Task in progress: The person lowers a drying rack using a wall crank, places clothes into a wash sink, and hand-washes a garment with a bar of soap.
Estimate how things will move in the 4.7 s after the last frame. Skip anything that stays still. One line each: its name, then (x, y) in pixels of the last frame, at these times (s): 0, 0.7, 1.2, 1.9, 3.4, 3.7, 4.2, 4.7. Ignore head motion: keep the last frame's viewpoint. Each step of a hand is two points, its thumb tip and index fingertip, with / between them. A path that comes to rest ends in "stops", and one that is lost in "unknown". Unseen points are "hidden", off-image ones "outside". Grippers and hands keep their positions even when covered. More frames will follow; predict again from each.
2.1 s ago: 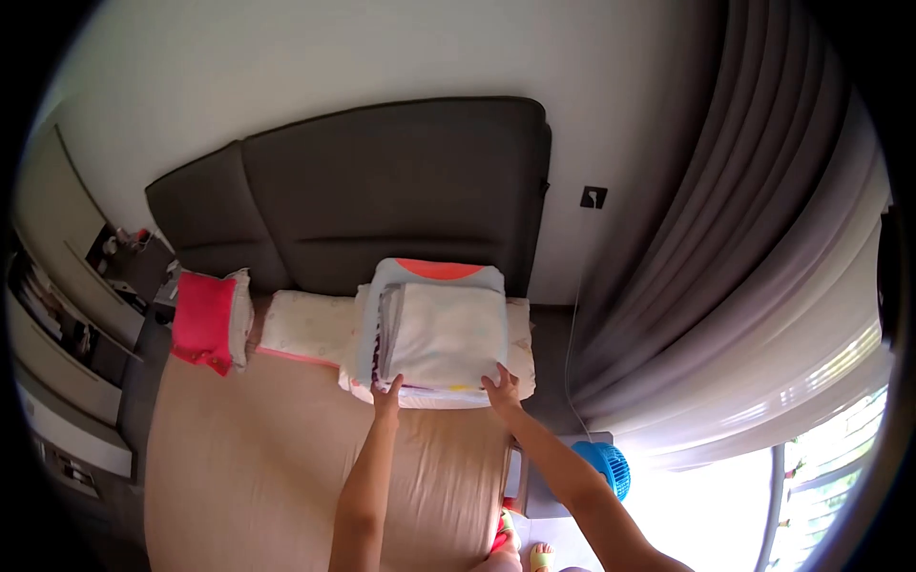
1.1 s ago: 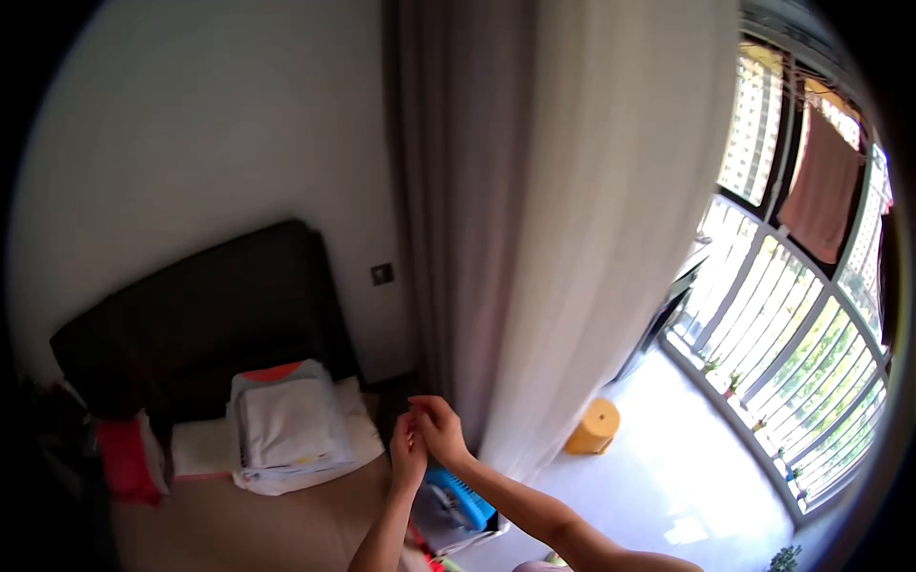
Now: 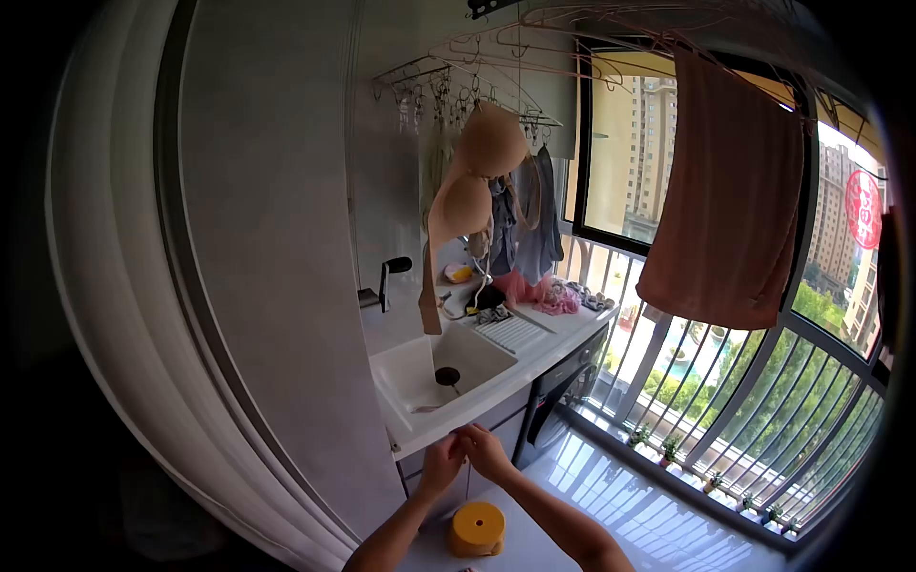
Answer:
metal crank with black handle: (394, 270) (374, 274) (392, 293) (390, 324) (394, 317) (410, 352) (415, 371) (415, 371)
drying rack with hanging laundry: (479, 100) (479, 100) (480, 96) (478, 74) hidden hidden hidden hidden
pink scrub brush: hidden (471, 363) (471, 363) (471, 363) (471, 363) (471, 363) (471, 363) (450, 364)
left hand: (465, 437)/(465, 438) (408, 329)/(407, 326) (416, 321)/(408, 301) (420, 347)/(419, 334) (421, 353)/(419, 344) (437, 359)/(435, 352) (471, 363)/(467, 361) (445, 392)/(441, 389)
right hand: (462, 433)/(455, 429) (373, 260)/(374, 262) (392, 278)/(392, 281) (387, 314)/(390, 317) (393, 300)/(395, 311) (425, 356)/(428, 365) (458, 362)/(460, 366) (452, 400)/(446, 397)

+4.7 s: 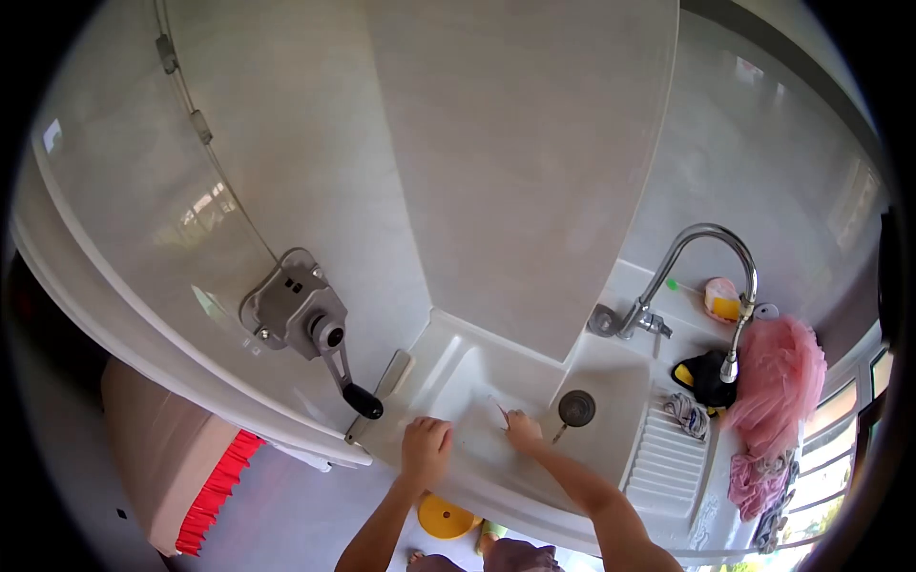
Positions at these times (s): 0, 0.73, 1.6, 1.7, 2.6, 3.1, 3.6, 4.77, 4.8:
pink scrub brush: (502, 415) (412, 369) (409, 357) stops
black and yellow cloth: (704, 378) (704, 378) (704, 378) (704, 378) (704, 378) (704, 378) (712, 390) (496, 434) (497, 435)
gray striped cloth: (687, 415) (687, 415) (687, 415) (687, 415) (682, 417) (694, 408) (703, 459) (545, 450) (542, 450)
left hand: (449, 433)/(450, 425) (397, 450)/(392, 434) (589, 556)/(591, 545) (607, 539)/(608, 529) (668, 358)/(662, 342) (657, 345)/(654, 326) (697, 401)/(708, 364) (495, 419)/(490, 402) (501, 418)/(496, 403)
right hand: (507, 424)/(509, 413) (428, 385)/(418, 365) (636, 524)/(635, 517) (642, 517)/(642, 510) (670, 424)/(687, 406) (686, 419)/(696, 403) (688, 470)/(705, 459) (540, 441)/(547, 444) (536, 440)/(543, 443)

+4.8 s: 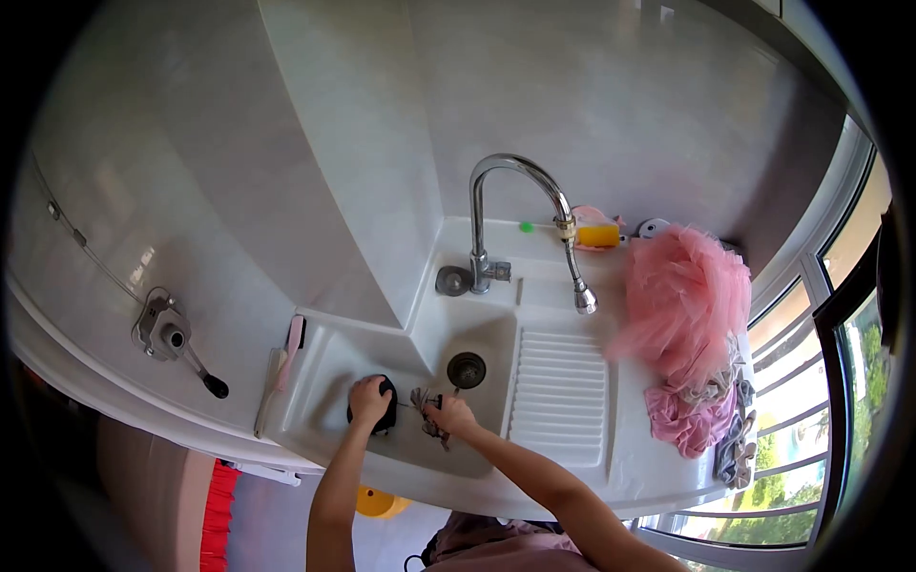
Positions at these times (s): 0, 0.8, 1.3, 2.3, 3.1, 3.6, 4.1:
black and yellow cloth: (376, 405) (404, 418) (404, 418) (404, 418) hidden hidden hidden
gray striped cloth: (431, 413) (447, 443) (447, 443) (447, 443) hidden hidden hidden
pink tulle skirt: (686, 300) (686, 300) (685, 310) (566, 369) (431, 389) (388, 389) (388, 389)
pink garment: (691, 419) (691, 419) (679, 415) (707, 414) (562, 397) hidden hidden
light gray garment: (716, 385) (716, 385) (716, 385) (658, 378) (496, 348) stops
left hand: (389, 389)/(381, 375) (660, 408)/(656, 403) (697, 320)/(696, 277) (599, 402)/(631, 384) (442, 353)/(446, 343) (558, 395)/(564, 378) (677, 330)/(699, 298)
right hand: (423, 403)/(439, 406) (697, 419)/(720, 407) (691, 399)/(710, 380) (682, 381)/(700, 355) (573, 404)/(572, 377) (629, 404)/(633, 389) (723, 446)/(757, 434)

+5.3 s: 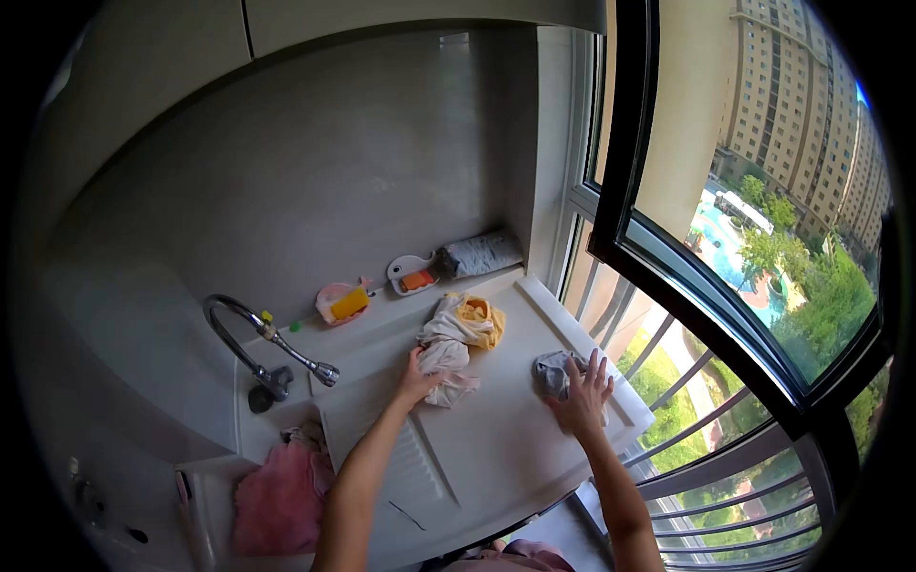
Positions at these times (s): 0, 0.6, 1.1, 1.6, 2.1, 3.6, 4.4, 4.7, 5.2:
white and yellow garment: (459, 327) (291, 443) (299, 446) (288, 457) (232, 488) (240, 490) stops
small white garment: (451, 386) (347, 423) (399, 422) (407, 419) (407, 419) (379, 409) (382, 407) (392, 400) (465, 393)
bunch of gray socks: (561, 375) (567, 394) stops
thin dark strip: (406, 515) (406, 515) (406, 515) (407, 511) (334, 495) hidden hidden hidden hidden
left hand: (441, 367)/(426, 348) (239, 441)/(246, 432) (324, 464)/(318, 448) (301, 479)/(300, 477) (231, 519)/(227, 511) (321, 444)/(318, 432) (339, 492)/(332, 480) (325, 460)/(320, 451) (428, 425)/(410, 396)
right hand: (550, 394)/(571, 355) (345, 411)/(338, 402) (395, 415)/(405, 387) (408, 511)/(418, 506) (340, 497)/(348, 497) (383, 423)/(381, 405) (380, 422)/(381, 406) (423, 382)/(414, 378) (477, 384)/(470, 384)

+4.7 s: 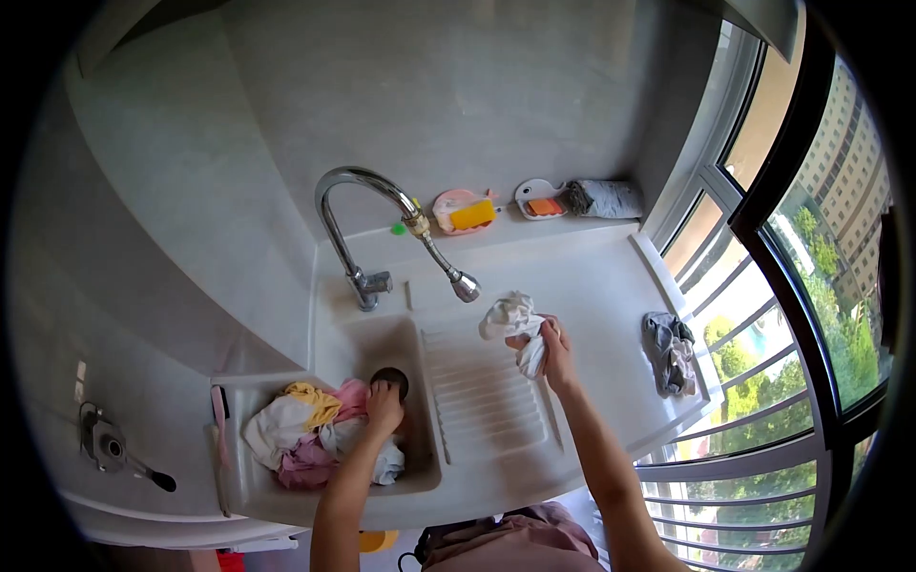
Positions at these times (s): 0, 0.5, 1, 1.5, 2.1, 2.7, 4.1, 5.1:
small white garment: (517, 329) (589, 333) (561, 329) (595, 328) (589, 351) (455, 443) (469, 349) (477, 367)
left hand: (403, 389)/(398, 379) (542, 362)/(524, 328) (392, 273)/(385, 284) (399, 279)/(398, 293) (542, 366)/(524, 331) (458, 456)/(470, 419) (430, 334)/(436, 332) (452, 347)/(455, 357)
right hand: (563, 314)/(551, 309) (610, 326)/(598, 324) (584, 320)/(573, 322) (597, 330)/(603, 322) (612, 374)/(605, 351) (477, 478)/(459, 458) (496, 313)/(489, 319) (461, 331)/(471, 330)

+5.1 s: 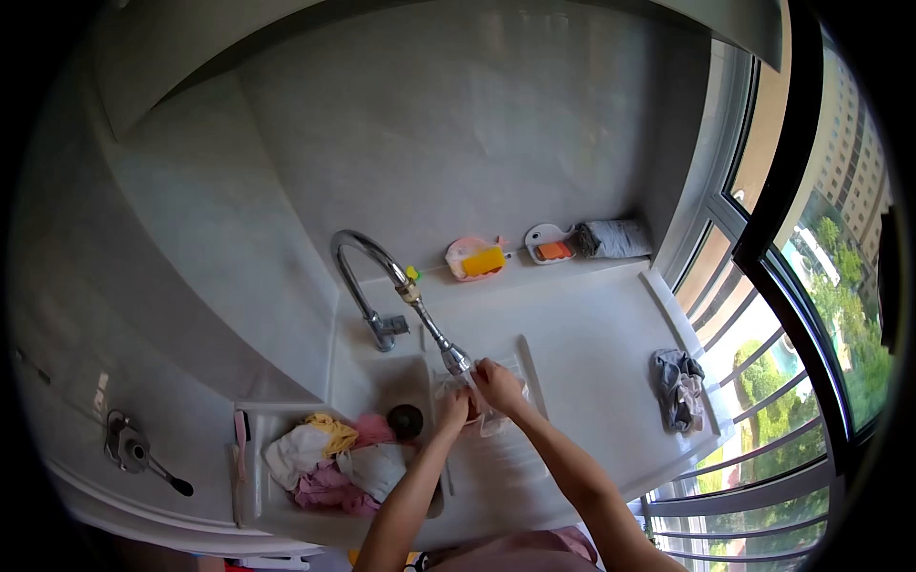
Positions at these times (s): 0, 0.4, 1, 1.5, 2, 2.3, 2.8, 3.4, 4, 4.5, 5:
small white garment: (488, 405) (485, 380) (492, 384) (479, 399) (490, 385) (486, 400) (483, 389) (473, 401) (482, 412) (474, 411) (476, 399)
left hand: (465, 386)/(468, 395) (452, 367)/(468, 365) (461, 371)/(473, 370) (447, 373)/(462, 371) (470, 365)/(487, 369) (450, 375)/(456, 375) (457, 369)/(466, 370) (472, 394)/(472, 390) (490, 405)/(474, 381) (465, 394)/(468, 399) (466, 380)/(473, 389)
right hand: (471, 372)/(481, 370) (442, 381)/(457, 380) (452, 379)/(463, 382) (471, 374)/(473, 372) (460, 378)/(473, 382) (487, 357)/(480, 362) (453, 379)/(464, 376) (472, 404)/(472, 373) (478, 423)/(471, 388) (486, 398)/(485, 385) (464, 384)/(475, 389)

